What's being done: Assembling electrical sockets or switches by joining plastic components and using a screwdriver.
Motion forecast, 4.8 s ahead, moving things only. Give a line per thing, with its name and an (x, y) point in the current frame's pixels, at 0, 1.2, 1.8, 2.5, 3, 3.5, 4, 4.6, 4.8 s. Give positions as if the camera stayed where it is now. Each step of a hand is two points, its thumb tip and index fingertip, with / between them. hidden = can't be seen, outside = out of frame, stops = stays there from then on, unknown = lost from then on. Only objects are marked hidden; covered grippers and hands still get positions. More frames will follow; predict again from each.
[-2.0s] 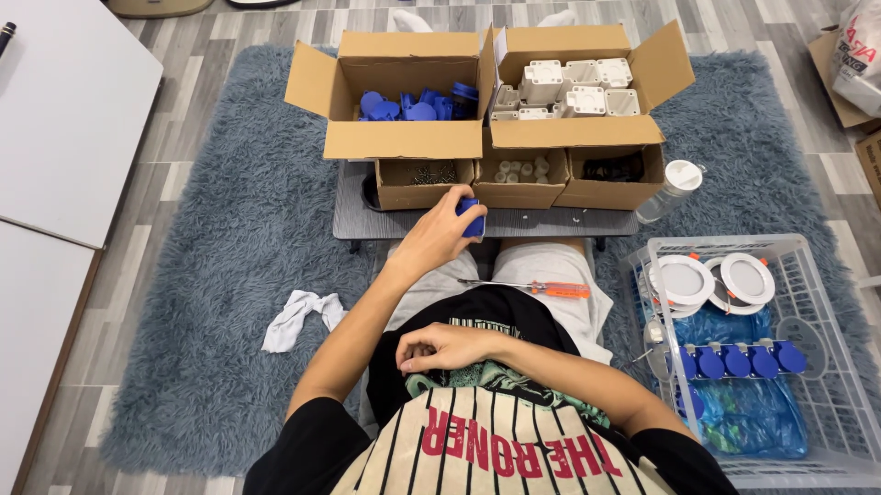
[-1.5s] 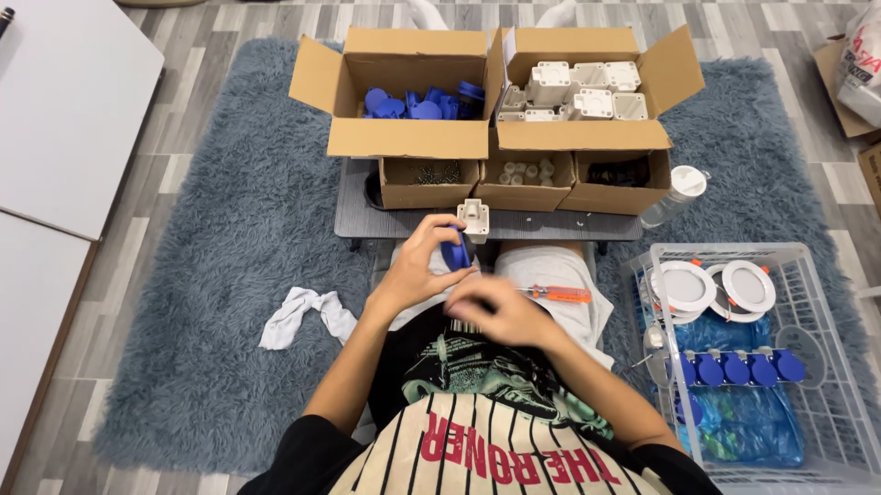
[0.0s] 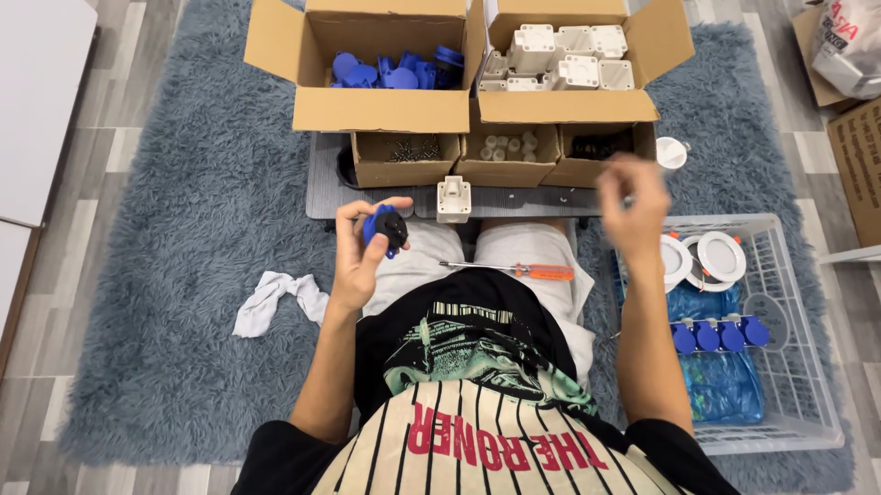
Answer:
blue socket with flip lid and black back: (385, 230) (391, 248) (392, 251) (390, 251) (389, 251) (384, 254) (376, 253) (370, 253) (368, 252)
orange-handled screwdriver: (516, 269) (492, 273) (489, 275) (490, 276) (485, 279) (476, 283) (467, 284) (460, 288) (457, 288)
left hand: (381, 234)/(374, 213) (398, 236)/(407, 230) (409, 238)/(409, 237) (407, 237)/(404, 240) (405, 235)/(404, 241) (400, 238)/(398, 252) (394, 235)/(390, 254) (390, 232)/(387, 251) (387, 231)/(385, 251)
right hand: (604, 171)/(605, 165) (510, 290)/(507, 271) (504, 290)/(501, 275) (506, 291)/(506, 276) (501, 294)/(500, 276) (491, 298)/(488, 282) (477, 298)/(474, 280) (474, 302)/(469, 286) (470, 304)/(464, 289)

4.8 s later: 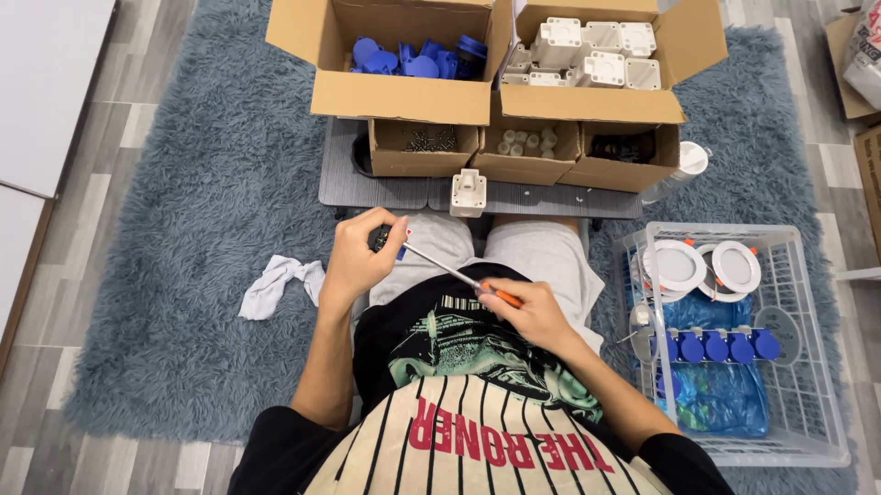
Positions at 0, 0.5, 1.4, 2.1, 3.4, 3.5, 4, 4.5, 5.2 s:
right hand: (484, 298)/(478, 283) (484, 303)/(480, 285) (485, 298)/(482, 278) (492, 299)/(489, 281) (492, 303)/(475, 300) (493, 300)/(475, 301) (487, 303)/(473, 296) (496, 306)/(483, 299) (490, 303)/(476, 313)

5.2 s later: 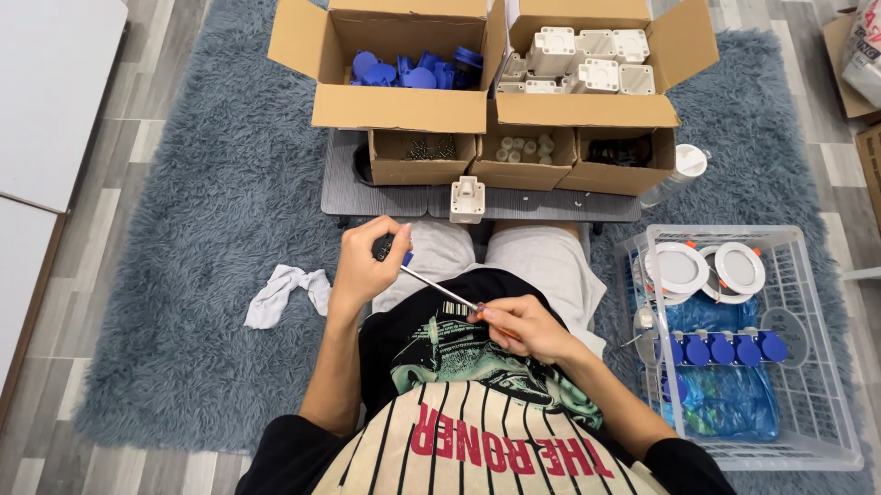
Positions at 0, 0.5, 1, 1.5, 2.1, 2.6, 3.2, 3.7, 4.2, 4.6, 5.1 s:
blue socket with flip lid and black back: (391, 249) (391, 246) (392, 244) (388, 238) (405, 226) (443, 242) (467, 256) (470, 261) stops
orange-handled screwdriver: (467, 302) (467, 296) (468, 297) (478, 284) (489, 269) (503, 271) stops
left hand: (410, 226)/(408, 249) (408, 223)/(405, 247) (410, 222)/(407, 245) (409, 221)/(403, 235) (434, 237)/(418, 206) (442, 222)/(461, 224) (450, 226)/(476, 239) (456, 228)/(486, 256) (457, 224)/(480, 248) (458, 225)/(486, 247) (460, 232)/(482, 261)
right hand: (489, 308)/(476, 318) (491, 303)/(472, 308) (489, 304)/(472, 307) (495, 299)/(490, 284) (504, 277)/(501, 268) (483, 270)/(482, 236) (454, 279)/(470, 233) (513, 234)/(491, 234) (456, 287)/(473, 243) (460, 285)/(476, 241) (517, 238)/(490, 240)

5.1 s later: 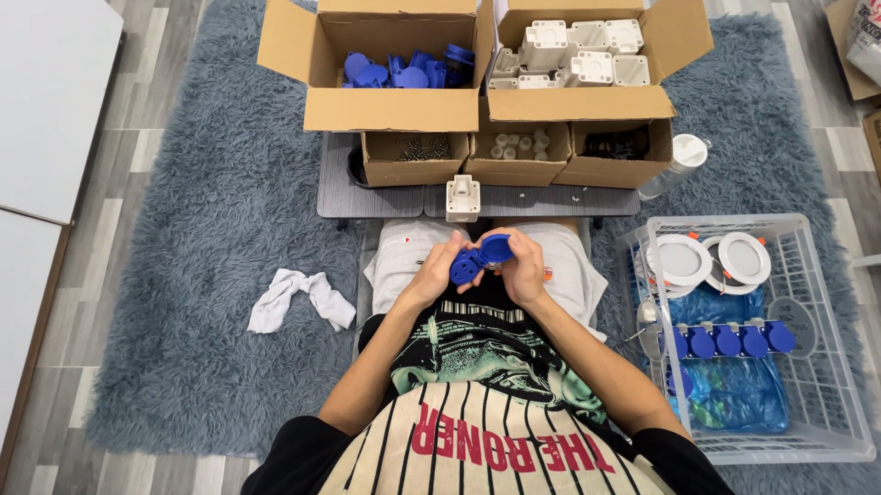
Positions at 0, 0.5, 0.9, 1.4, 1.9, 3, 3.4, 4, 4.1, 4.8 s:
blue socket with flip lid and black back: (471, 263) (469, 262) (470, 263) (468, 259) (471, 246) (465, 251) (466, 243) (448, 226) (428, 179) hidden
left hand: (457, 232)/(480, 260) (452, 228)/(486, 251) (456, 233)/(482, 254) (455, 227)/(485, 243) (461, 240)/(471, 225) (462, 250)/(465, 233) (468, 265)/(463, 229) (455, 240)/(451, 202) (435, 193)/(427, 156) (442, 176)/(440, 161)
right hand: (515, 235)/(488, 238) (464, 281)/(476, 237) (512, 231)/(489, 228) (454, 281)/(473, 238) (459, 264)/(486, 225) (471, 264)/(472, 242) (487, 251)/(480, 227) (487, 251)/(483, 228) (486, 252)/(480, 230) (515, 228)/(519, 215)

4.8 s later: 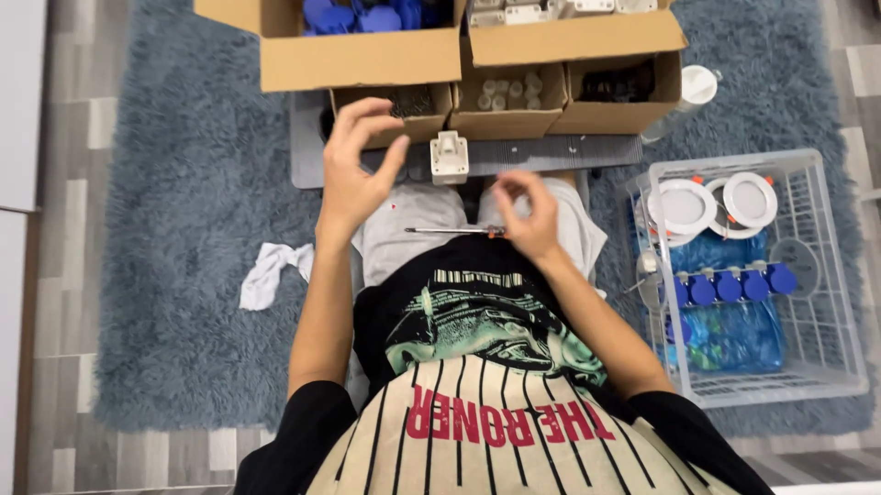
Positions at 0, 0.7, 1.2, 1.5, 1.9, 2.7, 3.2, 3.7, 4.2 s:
white plastic socket housing: (449, 157) (442, 154) (451, 163) (447, 165) stops
left hand: (407, 141)/(403, 124) (462, 183)/(427, 130) (470, 187)/(440, 144) (463, 184)/(440, 146) stops
right hand: (496, 190)/(499, 176) (490, 174)/(499, 146) (479, 167)/(475, 167) (444, 171)/(440, 167) (445, 167)/(443, 161) (445, 162)/(437, 159) stops

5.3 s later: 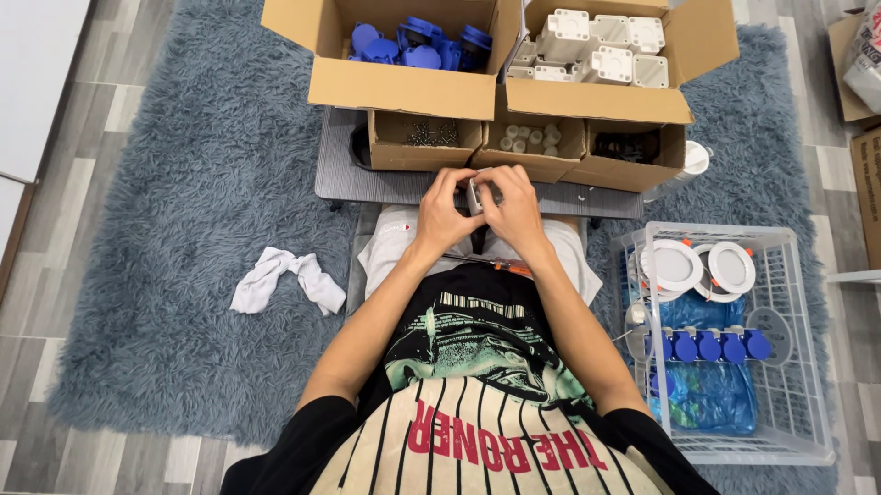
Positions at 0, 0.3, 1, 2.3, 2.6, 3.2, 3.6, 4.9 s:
white plastic socket housing: (476, 195) (478, 195) (477, 196) (472, 194) (469, 209) (482, 215) (482, 210) (488, 208)
left hand: (491, 210)/(475, 173) (491, 210)/(475, 173) (492, 209)/(475, 173) (487, 216)/(467, 172) (475, 215)/(462, 186) (486, 248)/(489, 193) (472, 218)/(478, 182) (485, 240)/(479, 185)
right hand: (480, 186)/(473, 184) (480, 186)/(475, 183) (479, 187)/(473, 184) (514, 184)/(511, 179) (517, 192)/(509, 189) (503, 217)/(493, 187) (494, 235)/(500, 182) (500, 226)/(498, 172)

